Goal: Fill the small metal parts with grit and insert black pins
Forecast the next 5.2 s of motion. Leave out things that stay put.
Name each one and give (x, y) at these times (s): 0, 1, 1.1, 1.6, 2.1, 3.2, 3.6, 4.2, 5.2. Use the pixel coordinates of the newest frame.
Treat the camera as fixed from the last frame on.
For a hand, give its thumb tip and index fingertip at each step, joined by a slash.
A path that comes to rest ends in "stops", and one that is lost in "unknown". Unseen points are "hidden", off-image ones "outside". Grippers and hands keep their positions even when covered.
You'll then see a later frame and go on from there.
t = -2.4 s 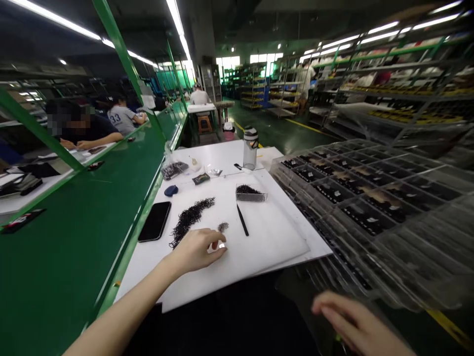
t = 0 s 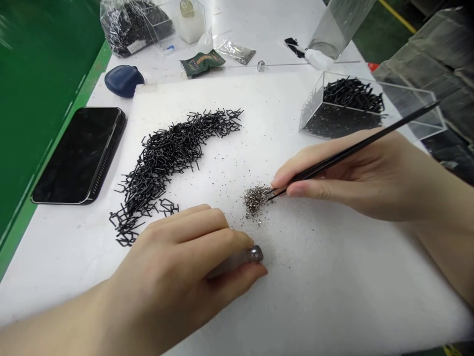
black tweezers: (354, 149) (362, 147) (366, 150) (345, 188) (339, 179) (341, 184) (342, 183) (343, 179) (366, 166)
left hand: (267, 252)/(253, 248) (253, 248)/(255, 248) (256, 250)/(250, 261) (252, 250)/(247, 258) (252, 246)/(247, 257) (255, 249)/(253, 250) (253, 251)/(252, 250) (253, 249)/(254, 250) (250, 247)/(253, 255)
right hand: (276, 195)/(271, 191) (280, 197)/(280, 192) (281, 206)/(282, 206) (278, 251)/(270, 256) (272, 240)/(274, 249) (273, 245)/(271, 253) (272, 244)/(272, 252) (273, 245)/(275, 253) (276, 217)/(278, 205)

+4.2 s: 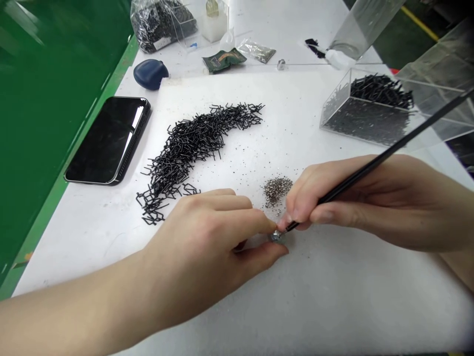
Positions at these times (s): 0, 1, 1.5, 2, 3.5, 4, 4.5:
black tweezers: (378, 161) (403, 151) (390, 155) (391, 150) (368, 173) hidden (413, 202)
right hand: (300, 225)/(301, 233) (299, 203)/(303, 191) (297, 195)/(305, 197) (300, 195)/(304, 192) (294, 230)/(303, 233) (307, 176)/(321, 178) (370, 177)/(341, 191)

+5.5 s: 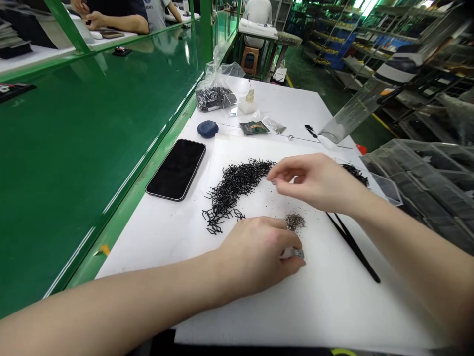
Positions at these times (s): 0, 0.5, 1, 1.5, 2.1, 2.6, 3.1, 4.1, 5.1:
small metal part: (298, 254) (302, 232) (297, 211) (305, 200) (305, 206) (303, 208) (305, 211) (309, 211) (309, 205)
black pin: (270, 180) (313, 203) (319, 196) (317, 199) (311, 211) (308, 214) (318, 216) (320, 216) (317, 208)
left hand: (295, 261)/(297, 260) (302, 245)/(314, 235) (307, 236)/(303, 207) (325, 205)/(306, 197) (330, 211)/(305, 203) (329, 218)/(305, 204) (329, 227)/(307, 211) (336, 228)/(308, 209) (333, 221)/(308, 203)
right hand: (278, 186)/(268, 186) (307, 204)/(310, 199) (312, 203)/(322, 194) (320, 205)/(329, 202) (317, 211)/(323, 216) (314, 215)/(309, 219) (318, 216)/(342, 220) (317, 221)/(343, 223) (316, 211)/(329, 215)

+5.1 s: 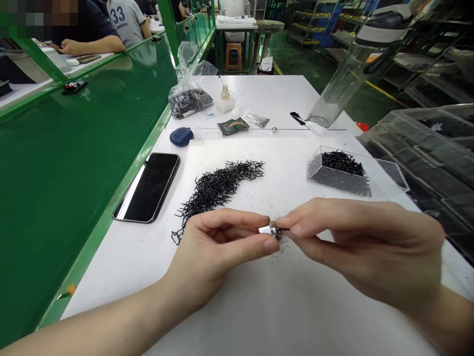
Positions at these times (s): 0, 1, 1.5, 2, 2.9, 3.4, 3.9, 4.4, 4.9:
small metal part: (269, 229) (275, 245) (274, 241) (274, 238) hidden hidden (280, 281) stops
black pin: (284, 229) (297, 250) (296, 246) (294, 242) (308, 210) (310, 212) (308, 213) (312, 216) (319, 226)
left hand: (299, 251)/(271, 225) (308, 272)/(275, 239) (305, 268)/(273, 236) (299, 258)/(274, 233) (310, 312)/(322, 318) (271, 267)/(305, 225) (260, 266)/(317, 221) (252, 260)/(318, 228) (235, 256)/(284, 239)
right hand: (289, 229)/(293, 244) (294, 244)/(335, 255) (292, 243)/(329, 254) (290, 244)/(325, 253) (296, 218)/(332, 202) (296, 221)/(337, 204) (298, 222)/(338, 210) (295, 226)/(341, 212) (302, 239)/(359, 231)

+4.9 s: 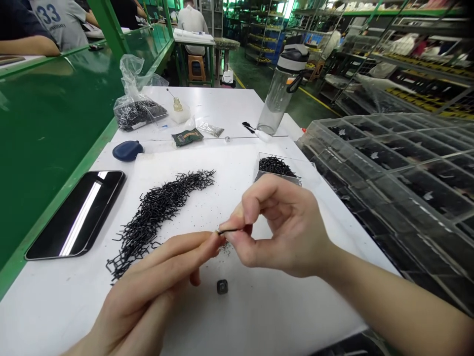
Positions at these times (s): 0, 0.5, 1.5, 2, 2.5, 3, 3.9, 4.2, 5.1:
black tweezers: (286, 267) (286, 267) (302, 249) (268, 229) (264, 225) (260, 228) (262, 224) (263, 225) (259, 248)
black pin: (231, 229) (281, 152) hidden hidden hidden hidden hidden hidden hidden
left hand: (176, 272)/(213, 246) (193, 260)/(222, 247) (213, 289)/(233, 283) (220, 279)/(230, 282) (221, 281)/(227, 286) (220, 280)/(224, 287) (218, 280)/(220, 292) (217, 278)/(222, 289) (219, 277)/(222, 287)
right hand: (223, 243)/(253, 229) (279, 153)/(280, 154) (273, 212)/(260, 216) (239, 244)/(231, 245) (233, 243)/(235, 242) (234, 251)/(234, 241) (235, 240)/(235, 243) (236, 244)/(235, 242) (233, 279)/(229, 280)

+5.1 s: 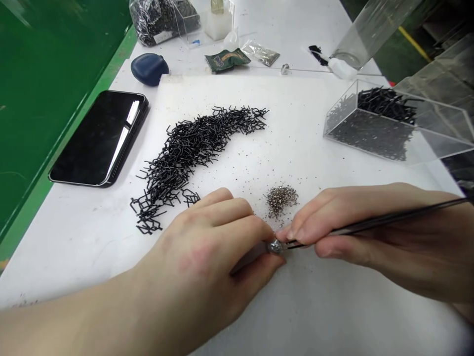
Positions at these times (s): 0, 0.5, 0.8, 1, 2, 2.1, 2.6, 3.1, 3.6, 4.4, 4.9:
black tweezers: (376, 222) (379, 217) (377, 218) (376, 218) (369, 221) (369, 222) (367, 223) (391, 178) (395, 185) (391, 197) (378, 227)
left hand: (267, 242)/(267, 253) (269, 239)/(268, 250) (270, 240)/(269, 251) (271, 241)/(268, 252) (272, 243)/(267, 252) (272, 243)/(269, 250) (271, 241)/(269, 250) (273, 240)/(268, 250) (262, 241)/(277, 258) (264, 243)/(275, 248) (266, 242)/(270, 250)
right hand: (297, 252)/(299, 255) (300, 247)/(302, 256) (300, 247)/(302, 258) (300, 246)/(298, 255) (301, 247)/(301, 255) (301, 245)/(302, 257) (300, 257)/(297, 258) (304, 196)/(308, 208) (298, 203)/(301, 211) (305, 224)/(311, 234) (296, 249)/(300, 259)

